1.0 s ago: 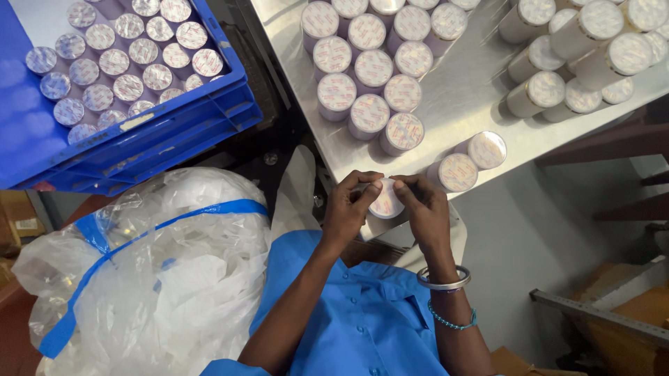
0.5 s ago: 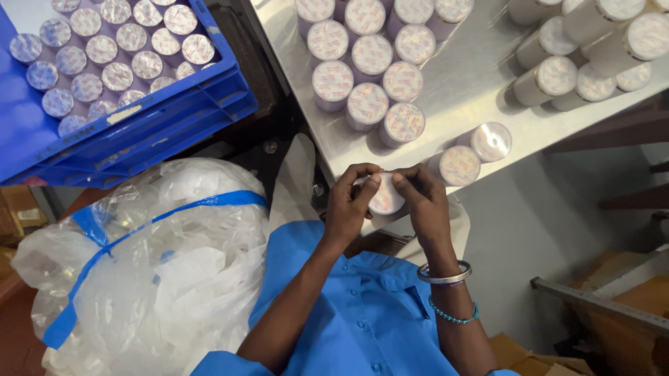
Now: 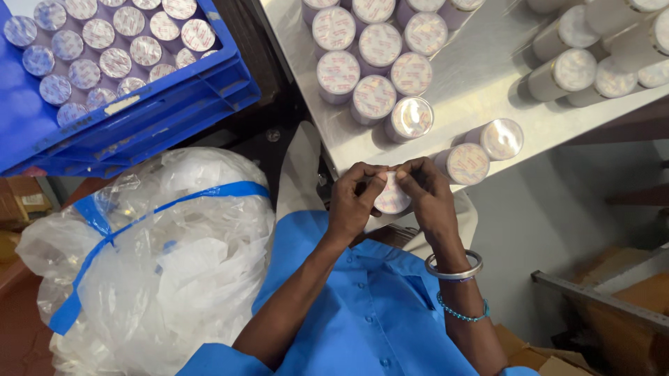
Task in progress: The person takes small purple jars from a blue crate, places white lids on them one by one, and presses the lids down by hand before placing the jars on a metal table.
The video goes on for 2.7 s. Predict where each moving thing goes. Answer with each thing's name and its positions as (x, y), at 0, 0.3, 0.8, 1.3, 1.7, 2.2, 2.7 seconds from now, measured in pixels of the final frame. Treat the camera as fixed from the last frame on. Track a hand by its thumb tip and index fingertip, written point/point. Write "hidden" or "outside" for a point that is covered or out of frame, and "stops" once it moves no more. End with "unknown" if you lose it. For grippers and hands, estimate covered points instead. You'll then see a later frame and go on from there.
small purple jar with white lid: (391, 194) (391, 192) (394, 242) (404, 269) (395, 281) (380, 260) (393, 247)
left hand: (384, 175)/(389, 171) (382, 174)/(388, 172) (355, 227)/(388, 213) (415, 297)/(400, 251) (380, 262)/(385, 245) (377, 256)/(369, 232) (362, 228)/(395, 216)
right hand: (400, 175)/(402, 175) (398, 169)/(407, 169) (384, 270)/(419, 216) (441, 241)/(398, 245) (402, 344)/(444, 251) (410, 242)/(388, 237) (426, 221)/(369, 266)

